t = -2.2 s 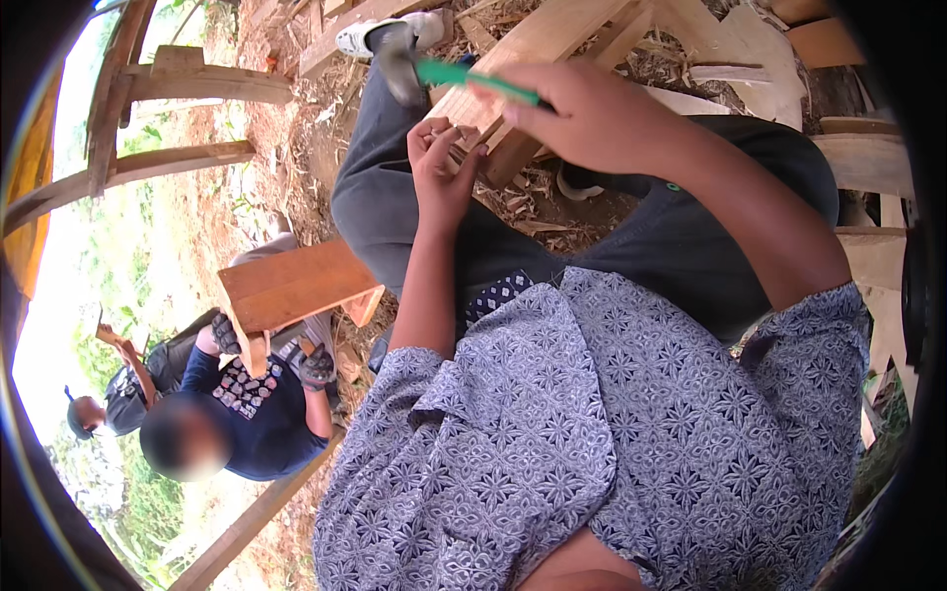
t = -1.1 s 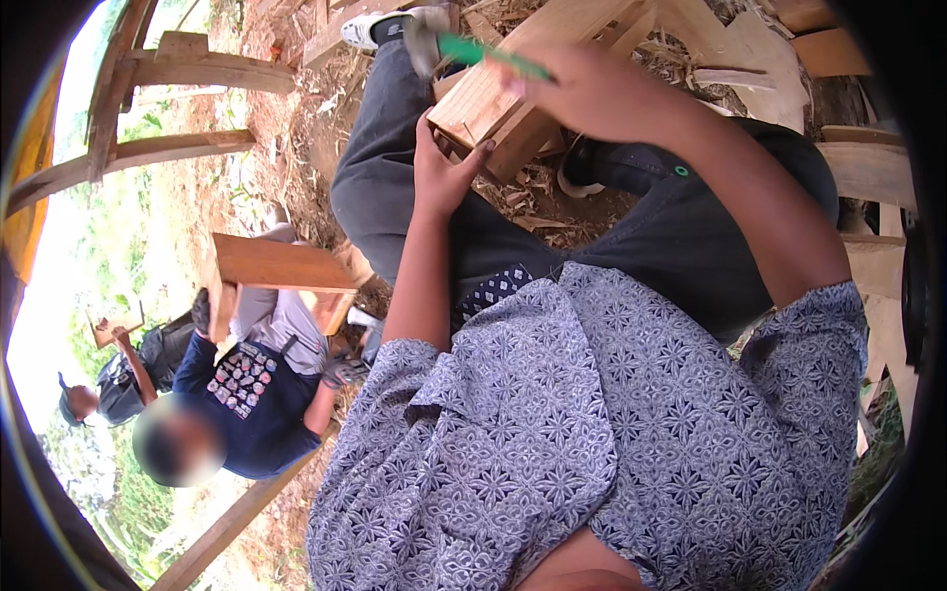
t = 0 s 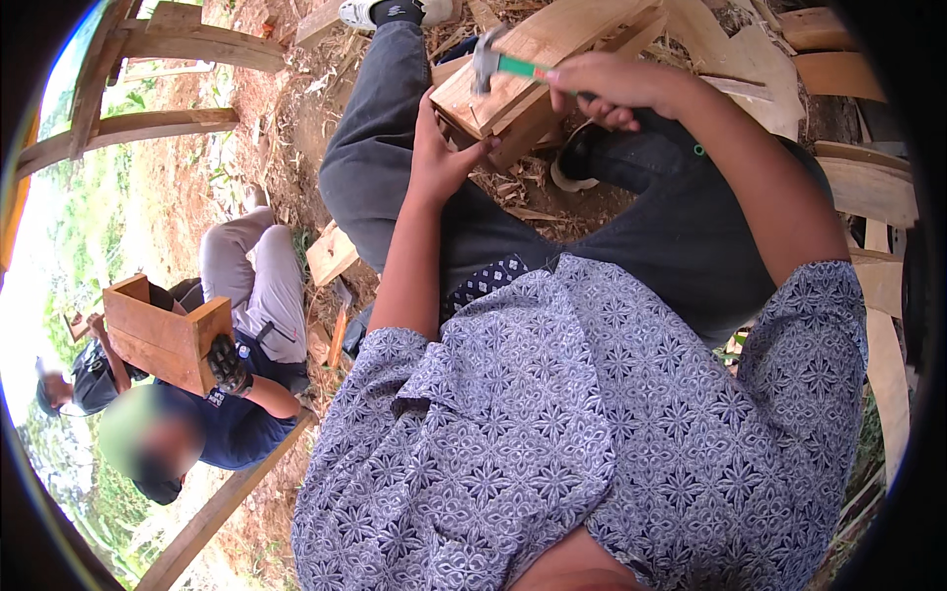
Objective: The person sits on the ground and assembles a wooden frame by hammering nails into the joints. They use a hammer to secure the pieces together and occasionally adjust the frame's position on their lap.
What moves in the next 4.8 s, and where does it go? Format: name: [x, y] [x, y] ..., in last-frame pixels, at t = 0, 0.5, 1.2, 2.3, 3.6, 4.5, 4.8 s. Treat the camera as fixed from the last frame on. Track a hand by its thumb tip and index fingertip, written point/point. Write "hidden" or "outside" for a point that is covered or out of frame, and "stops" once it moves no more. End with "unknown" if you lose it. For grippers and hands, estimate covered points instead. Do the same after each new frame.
claw hammer with green and black handle: [542, 74] [552, 30] [546, 24] [525, 41] [539, 54] [533, 13] [538, 99]
curved wooden frame: [562, 41] [547, 61] [548, 61] [543, 59] [575, 35] [542, 67] [566, 47]
right hand: [547, 74]/[567, 106] [545, 32]/[549, 56] [537, 40]/[544, 44] [523, 63]/[523, 51] [537, 75]/[536, 89] [515, 23]/[518, 27] [534, 112]/[534, 99]

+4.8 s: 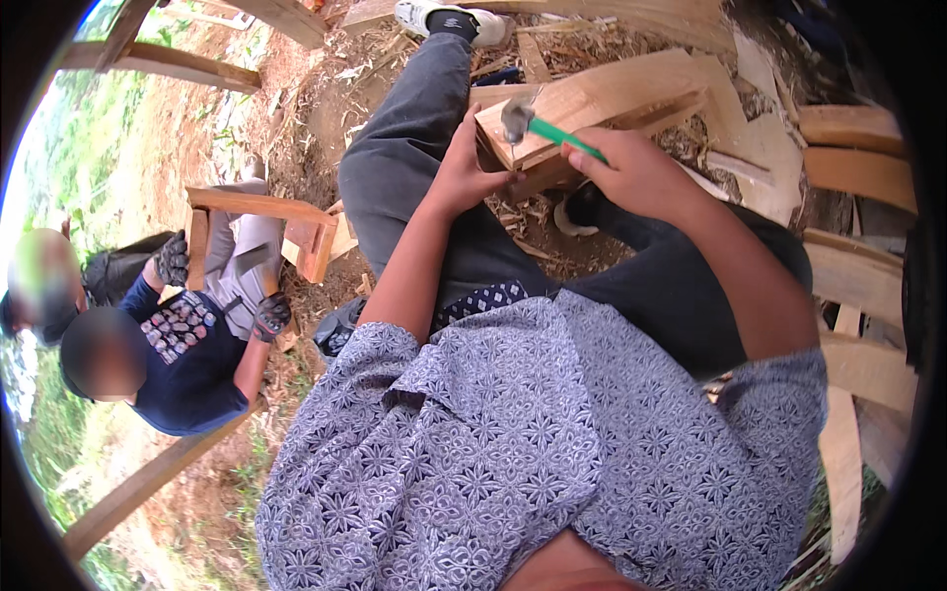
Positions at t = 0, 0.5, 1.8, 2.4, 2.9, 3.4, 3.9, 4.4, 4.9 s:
claw hammer with green and black handle: [574, 142] [692, 36] [593, 129] [676, 41] [581, 149] [640, 57] [583, 154] [588, 124] [577, 164]
curved wooden frame: [604, 100] [609, 97] [626, 91] [615, 100] [625, 98] [603, 102] [622, 99] stops
right hand: [570, 153]/[569, 140] [611, 80]/[606, 79] [588, 130]/[589, 118] [610, 84]/[598, 77] [583, 149]/[588, 146] [596, 86]/[595, 88] [588, 123]/[592, 118] [579, 135]/[583, 131] [576, 172]/[581, 162]

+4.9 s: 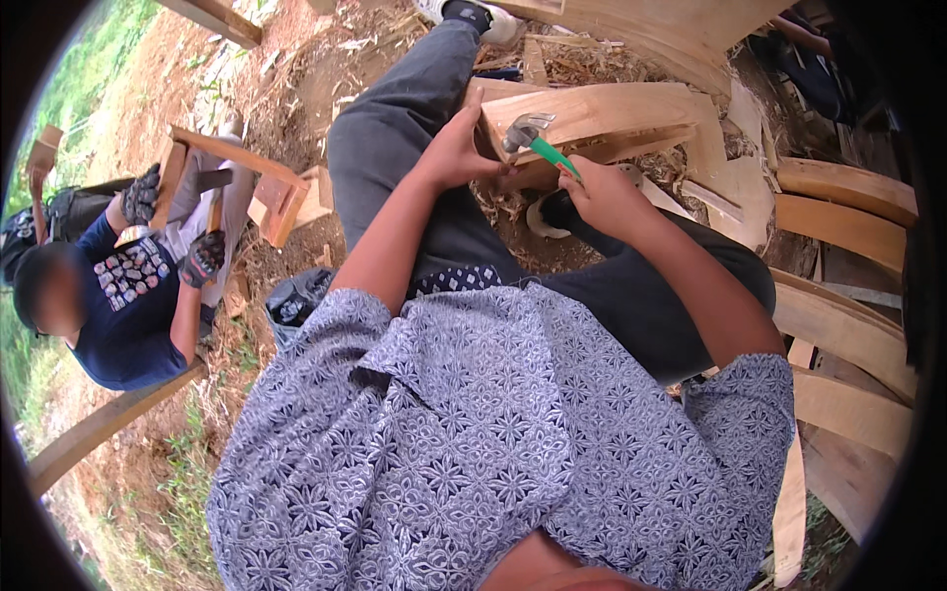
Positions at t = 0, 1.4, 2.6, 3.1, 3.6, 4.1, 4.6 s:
claw hammer with green and black handle: [562, 165] [589, 133] [606, 138] [608, 140] [607, 142] [599, 140] [582, 155]
left hand: [509, 170]/[475, 85] [464, 113]/[463, 110] [349, 302]/[343, 300] [358, 301]/[352, 302] [349, 303]/[346, 312] [331, 236]/[331, 231] [481, 90]/[489, 82]
right hand: [561, 172]/[567, 164] [581, 148]/[577, 147] [608, 151]/[606, 167] [609, 151]/[605, 166] [604, 155]/[603, 169] [598, 150]/[590, 151] [581, 163]/[586, 178]

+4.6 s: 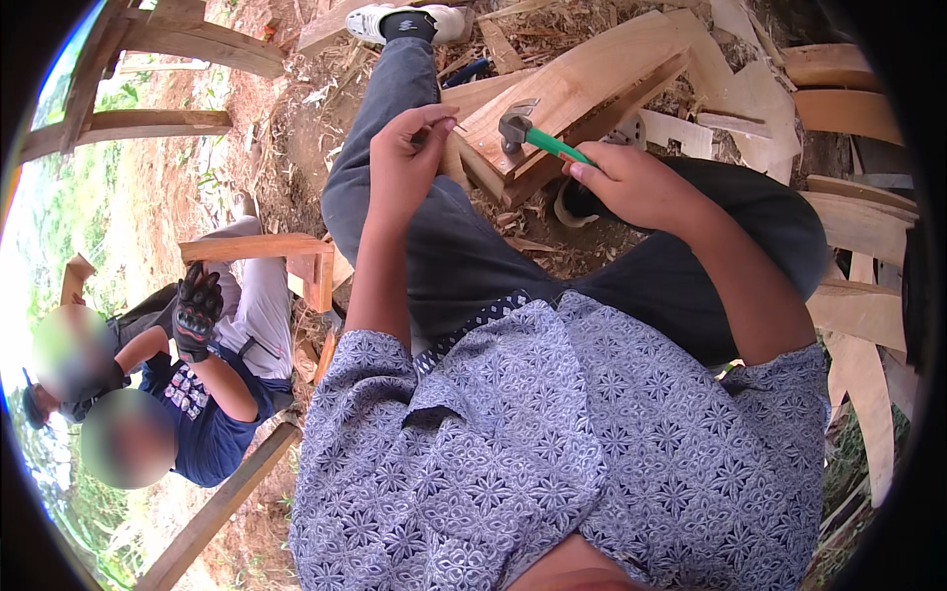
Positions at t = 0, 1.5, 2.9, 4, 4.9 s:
claw hammer with green and black handle: [574, 155] [596, 159] [605, 82] [620, 63] [623, 20]
small metal nail: [459, 127] [479, 113] [484, 121] [484, 128] [472, 136]
left hand: [450, 124]/[454, 112] [482, 120]/[487, 111] [489, 117]/[492, 107] [483, 118]/[487, 114] [525, 149]/[465, 149]
right hand: [575, 166]/[587, 176] [605, 175]/[602, 178] [590, 103]/[572, 91] [578, 99]/[566, 87] [583, 54]/[570, 35]

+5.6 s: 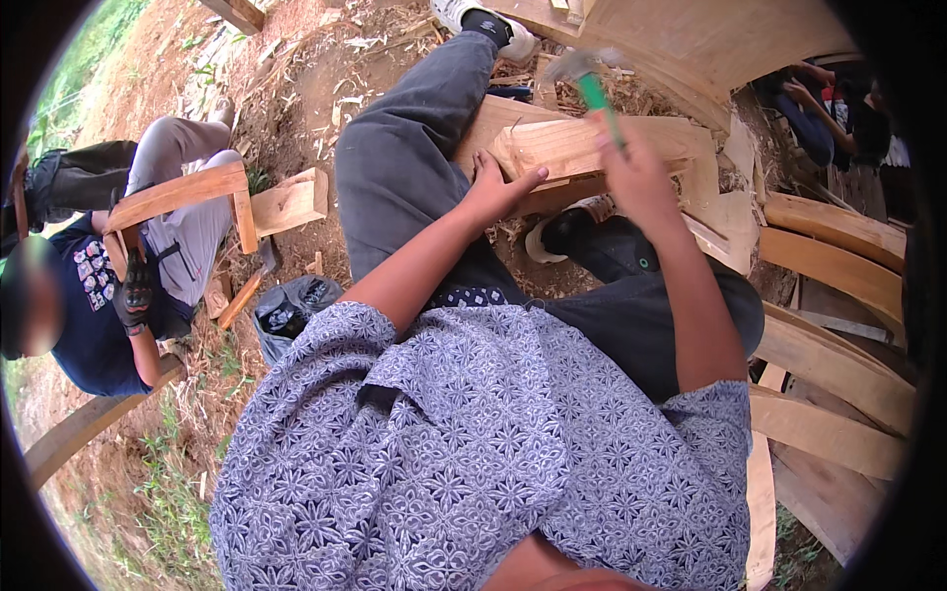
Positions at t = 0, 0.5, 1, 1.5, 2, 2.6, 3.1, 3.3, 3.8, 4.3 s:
claw hammer with green and black handle: [611, 129] [664, 111] [636, 146] [603, 156] [576, 157] [612, 125] [640, 111] [721, 98] [583, 157] [607, 151]
curved wooden frame: [604, 148] [601, 148] [607, 148] [614, 147] [618, 146] [606, 147] [616, 148] [620, 149] [629, 150] [615, 151]
right hand: [605, 133]/[603, 117] [633, 111]/[621, 97] [623, 131]/[609, 128] [603, 141]/[586, 144] [583, 152]/[569, 155] [616, 136]/[609, 141] [634, 109]/[625, 120] [690, 82]/[677, 78] [651, 117]/[652, 112] [627, 132]/[628, 147]

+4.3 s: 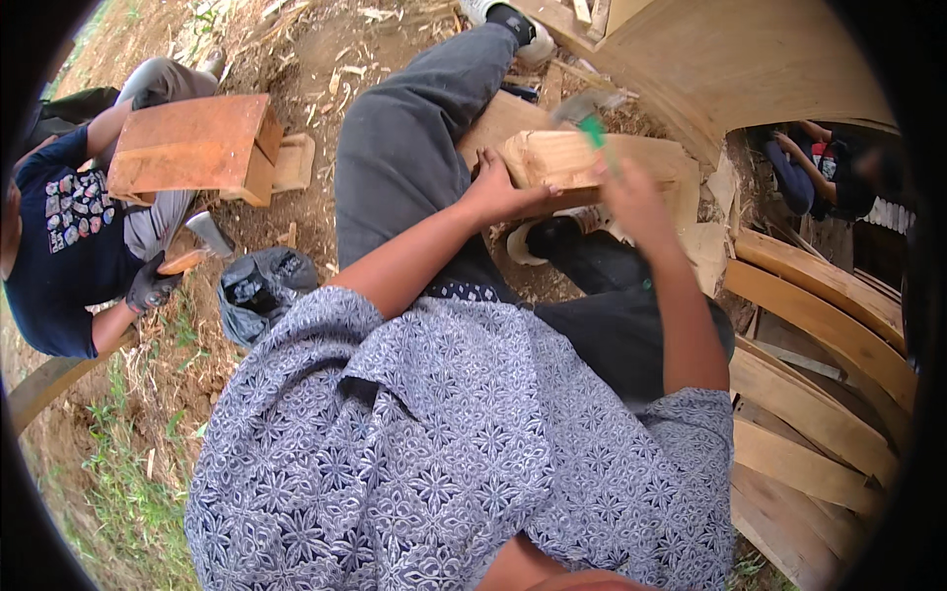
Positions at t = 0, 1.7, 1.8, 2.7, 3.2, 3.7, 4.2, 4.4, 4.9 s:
claw hammer with green and black handle: [607, 160] [723, 153] [745, 161] [772, 253] [773, 265] [778, 265] [768, 257] [774, 266] [777, 278]
curved wooden frame: [607, 160] [607, 166] [602, 169] [602, 169] [602, 169] [602, 169] [664, 168] [695, 171] [579, 111]
left hand: [553, 191]/[480, 145] [512, 138]/[494, 136] [498, 118]/[502, 129] [593, 139]/[549, 132] [569, 122]/[542, 107] [634, 127]/[599, 102] [703, 171]/[666, 140] [730, 161]/[683, 118] [631, 106]/[605, 79]
right hand: [631, 146]/[627, 159] [706, 147]/[689, 158] [734, 152]/[712, 158] [813, 209]/[796, 212] [815, 225]/[799, 239] [823, 231]/[806, 240] [811, 228]/[798, 226] [811, 240]/[801, 239] [810, 254]/[801, 255]

